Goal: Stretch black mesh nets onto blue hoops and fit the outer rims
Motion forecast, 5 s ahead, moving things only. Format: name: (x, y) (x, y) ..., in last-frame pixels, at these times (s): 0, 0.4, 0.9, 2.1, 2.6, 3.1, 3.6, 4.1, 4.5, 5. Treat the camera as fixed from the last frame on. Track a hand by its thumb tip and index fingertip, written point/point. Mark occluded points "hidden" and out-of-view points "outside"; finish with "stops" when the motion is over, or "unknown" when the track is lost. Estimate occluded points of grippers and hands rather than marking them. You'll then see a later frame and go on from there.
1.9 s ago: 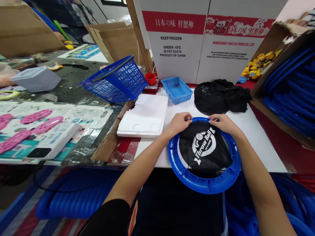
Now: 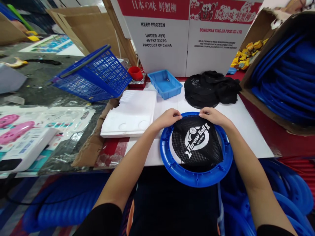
blue hoop with black Throw Ball mesh net: (196, 148) (195, 147) (195, 148) (196, 155) (195, 155) (199, 137) (194, 144) stops
left hand: (182, 117)/(182, 119) (185, 118)/(186, 117) (189, 115)/(191, 116) (189, 121)/(190, 123) (191, 124)/(193, 123) (179, 116)/(175, 118) (183, 117)/(185, 117) (180, 115)/(181, 115) stops
right hand: (199, 115)/(199, 117) (198, 114)/(199, 117) (197, 115)/(198, 118) (195, 119)/(197, 122) (195, 120)/(197, 122) (205, 121)/(206, 118) (200, 116)/(198, 118) stops

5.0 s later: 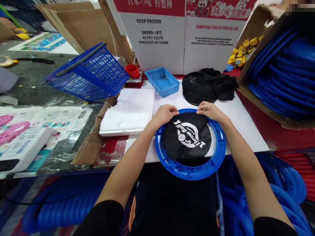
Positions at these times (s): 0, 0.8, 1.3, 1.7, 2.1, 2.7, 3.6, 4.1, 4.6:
blue hoop with black Throw Ball mesh net: (190, 142) (190, 144) (190, 143) (190, 143) (190, 143) (189, 144) (190, 144) (198, 126) (192, 140)
left hand: (178, 113)/(179, 114) (184, 111)/(186, 112) (182, 112)/(186, 112) (183, 111)/(185, 110) (183, 111)/(186, 111) (184, 114)/(185, 115) (184, 116)/(182, 114) (182, 122)/(171, 130) (185, 122)/(183, 118)
right hand: (196, 113)/(197, 113) (194, 113)/(192, 115) (194, 112)/(194, 114) (189, 112)/(191, 113) (189, 112)/(190, 113) (190, 112)/(189, 113) (196, 111)/(193, 112) (202, 117)/(203, 113) (194, 124)/(197, 123)

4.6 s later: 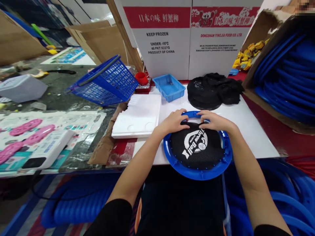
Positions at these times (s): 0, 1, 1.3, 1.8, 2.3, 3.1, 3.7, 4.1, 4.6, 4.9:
left hand: (190, 125)/(188, 122) (185, 120)/(183, 120) (182, 118)/(183, 119) (183, 116)/(183, 117) (183, 115)/(184, 116) (187, 116)/(187, 119) (189, 126)/(186, 124) (187, 123)/(186, 123) (185, 117)/(187, 119) (185, 117)/(187, 117)
right hand: (199, 128)/(202, 126) (204, 117)/(206, 118) (204, 116)/(204, 116) (204, 114)/(205, 116) (201, 120)/(202, 122) (208, 117)/(207, 117) (200, 122)/(202, 124) (206, 118)/(207, 119) stops

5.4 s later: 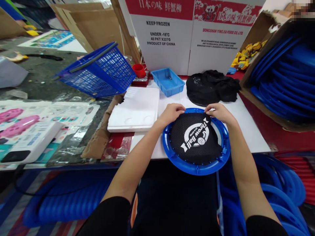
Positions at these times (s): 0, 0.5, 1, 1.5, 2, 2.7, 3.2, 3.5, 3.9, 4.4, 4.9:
blue hoop with black Throw Ball mesh net: (196, 140) (196, 139) (196, 140) (196, 139) (195, 138) (196, 139) (195, 139) (195, 138) (194, 136) (194, 136) (194, 147)
left hand: (184, 112)/(186, 111) (183, 111)/(186, 108) (185, 111)/(186, 110) (186, 110)/(187, 109) (186, 118)/(186, 116) (184, 112)/(184, 112) (185, 110)/(185, 110) (184, 110)/(184, 110) (188, 110)/(188, 111) (190, 114)/(191, 113) (192, 124)/(193, 121)
right hand: (207, 113)/(205, 113) (206, 113)/(204, 113) (208, 113)/(203, 114) (208, 114)/(203, 114) (208, 113)/(203, 114) (208, 114)/(204, 114) (203, 112)/(200, 115) (202, 111)/(201, 113) (202, 109)/(201, 110) (202, 109)/(201, 110) (198, 121)/(195, 120)

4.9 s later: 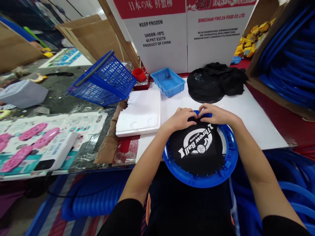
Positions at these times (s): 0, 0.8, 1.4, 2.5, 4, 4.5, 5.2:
blue hoop with black Throw Ball mesh net: (200, 147) (199, 145) (198, 143) (199, 143) (206, 138) (202, 141) (202, 142)
left hand: (196, 123)/(197, 120) (194, 112)/(194, 114) (193, 113)/(193, 115) (191, 112)/(195, 112) (188, 114)/(189, 114) (188, 116)/(190, 116) (197, 126)/(189, 124)
right hand: (202, 119)/(198, 119) (200, 112)/(199, 114) (200, 111)/(199, 113) (200, 112)/(199, 113) (213, 120)/(213, 119) (213, 124)/(212, 121) (205, 124)/(201, 118)

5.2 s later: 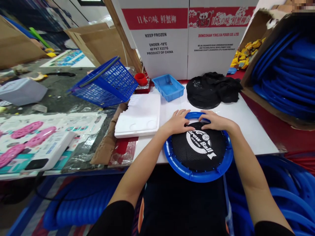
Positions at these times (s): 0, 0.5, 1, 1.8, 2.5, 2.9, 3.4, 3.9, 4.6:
left hand: (195, 130)/(187, 128) (196, 127)/(192, 124) (194, 120)/(192, 119) (191, 119)/(190, 120) (187, 123)/(186, 123) (185, 120)/(185, 121) (183, 117)/(184, 118) stops
right hand: (202, 129)/(199, 122) (202, 124)/(204, 123) (201, 118)/(201, 118) (199, 114)/(199, 115) (199, 115)/(198, 116) (193, 117)/(193, 118) (194, 115)/(193, 117) stops

